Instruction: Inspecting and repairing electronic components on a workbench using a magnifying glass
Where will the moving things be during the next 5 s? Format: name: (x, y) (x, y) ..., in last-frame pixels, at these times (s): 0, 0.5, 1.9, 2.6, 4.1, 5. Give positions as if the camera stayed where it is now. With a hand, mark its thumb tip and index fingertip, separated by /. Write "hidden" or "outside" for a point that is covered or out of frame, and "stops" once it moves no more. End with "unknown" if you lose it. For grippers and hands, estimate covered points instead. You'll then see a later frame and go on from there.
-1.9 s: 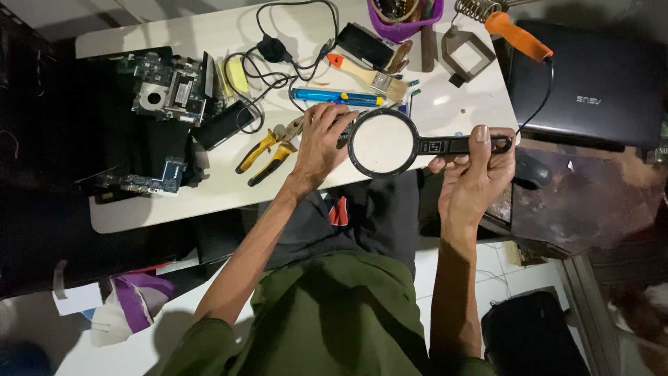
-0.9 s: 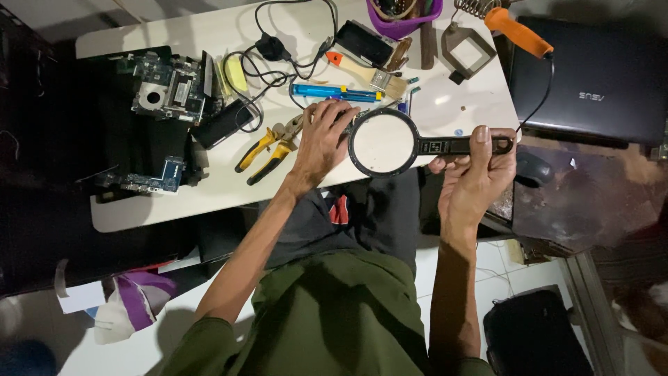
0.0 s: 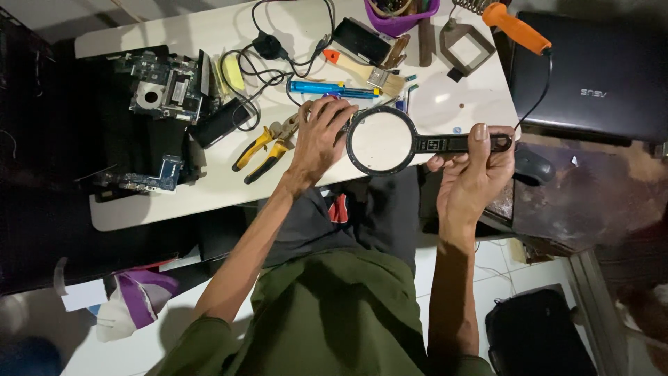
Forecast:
black magnifying glass: (407, 142) (406, 143) (406, 144) (405, 144) (439, 103) (437, 105)
small red precision screwdriver: (407, 109) (407, 109) (407, 109) (407, 109) (407, 109) (395, 129)
left hand: (347, 131)/(357, 109) (347, 130)/(356, 109) (348, 130)/(358, 109) (346, 130)/(357, 110) (362, 131)/(359, 107) (360, 131)/(356, 109)
right hand: (483, 126)/(479, 136) (481, 128)/(478, 138) (480, 129)/(476, 139) (481, 126)/(476, 138) (451, 125)/(468, 118) (409, 136)/(408, 136)

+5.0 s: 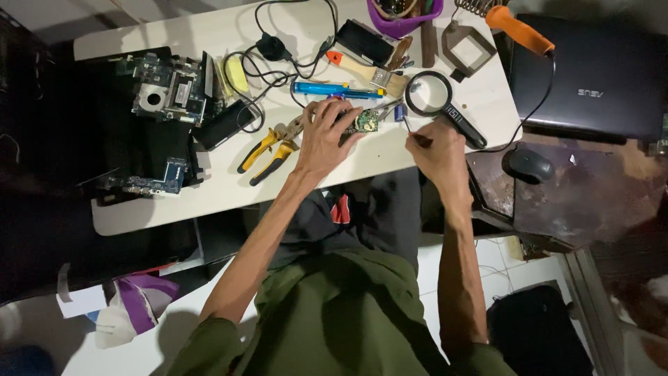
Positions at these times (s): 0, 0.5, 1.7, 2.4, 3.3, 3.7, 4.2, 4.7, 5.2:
right hand: (413, 136)/(412, 136) (411, 136)/(407, 134) (404, 123)/(398, 119) (385, 130)/(387, 124) (386, 129)/(387, 127) (386, 128)/(387, 123) (389, 129)/(389, 126) (386, 129)/(387, 126) (384, 128)/(385, 122)

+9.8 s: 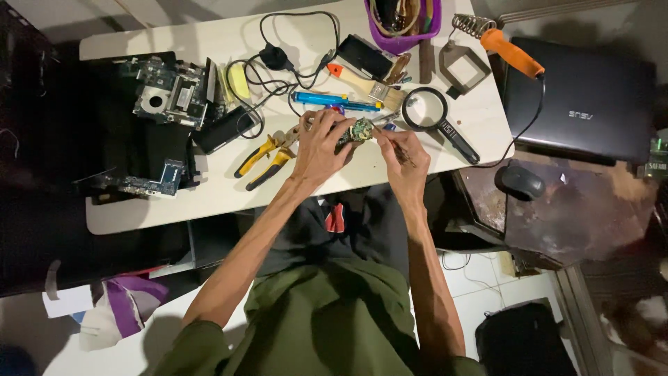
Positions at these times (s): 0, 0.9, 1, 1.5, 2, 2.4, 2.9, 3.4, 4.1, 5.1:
black magnifying glass: (436, 120) (436, 120) (436, 120) (436, 120) (436, 120) (436, 120) (437, 120) (432, 122) (403, 151) (402, 151)
small green circuit board: (357, 131) (358, 130) (357, 130) (358, 131) (358, 131) (358, 130) (361, 131) (361, 131) (347, 138) (345, 140)
small red precision screwdriver: (395, 144) (401, 142) (403, 143) (397, 142) (396, 143) (396, 141) (460, 140) (451, 151) (436, 170) (434, 171)
right hand: (380, 139)/(382, 135) (386, 132)/(385, 129) (391, 133)/(389, 130) (382, 136)/(384, 134) (381, 136)/(383, 132) (381, 134)/(383, 130) (456, 125)/(448, 118) (436, 137)/(445, 124) (418, 156)/(422, 140) (415, 156)/(418, 140)

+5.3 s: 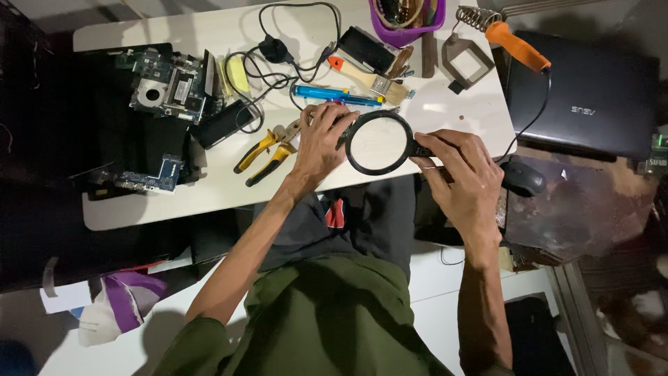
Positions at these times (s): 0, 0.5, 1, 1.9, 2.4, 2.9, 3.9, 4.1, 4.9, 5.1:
black magnifying glass: (402, 146) (401, 147) (401, 148) (402, 148) (402, 147) (401, 148) (400, 148) (400, 147) (442, 119) (442, 119)
small green circuit board: (344, 135) (344, 135) (345, 135) (348, 132) (348, 131) (346, 132) (345, 133) (346, 134) (360, 126) (359, 126)
small red precision screwdriver: (435, 167) (434, 168) (435, 168) (436, 169) (436, 167) (436, 168) (435, 168) (434, 168) (418, 155) (415, 152)
left hand: (351, 130)/(358, 117) (350, 129)/(358, 117) (350, 130)/(358, 116) (353, 131)/(358, 117) (352, 132)/(358, 116) (350, 131)/(357, 115) (350, 130)/(358, 117) (352, 130)/(357, 117) (362, 136)/(359, 114) (363, 137)/(358, 115)
right hand: (416, 152)/(419, 135) (414, 152)/(417, 136) (414, 153)/(417, 137) (415, 152)/(419, 135) (416, 151)/(420, 135) (415, 151)/(418, 134) (414, 151)/(416, 135) (413, 154)/(416, 137) (448, 133)/(458, 120) (449, 131)/(467, 117)

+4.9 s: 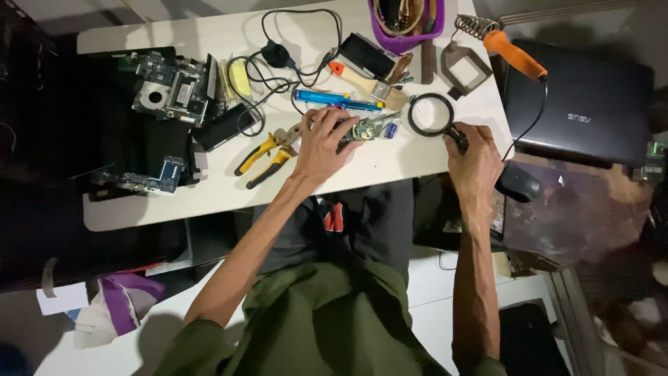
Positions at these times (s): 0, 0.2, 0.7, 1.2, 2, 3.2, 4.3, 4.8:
small red precision screwdriver: (418, 159) (415, 156) (408, 151) (399, 146) (399, 149) (400, 149) (390, 149) (390, 148)
right hand: (447, 139)/(457, 126) (448, 137)/(465, 122) (417, 135)/(400, 132) (384, 141)/(390, 133) (386, 145)/(387, 137) (389, 143)/(391, 137) (381, 144)/(381, 138) (383, 142)/(382, 136)

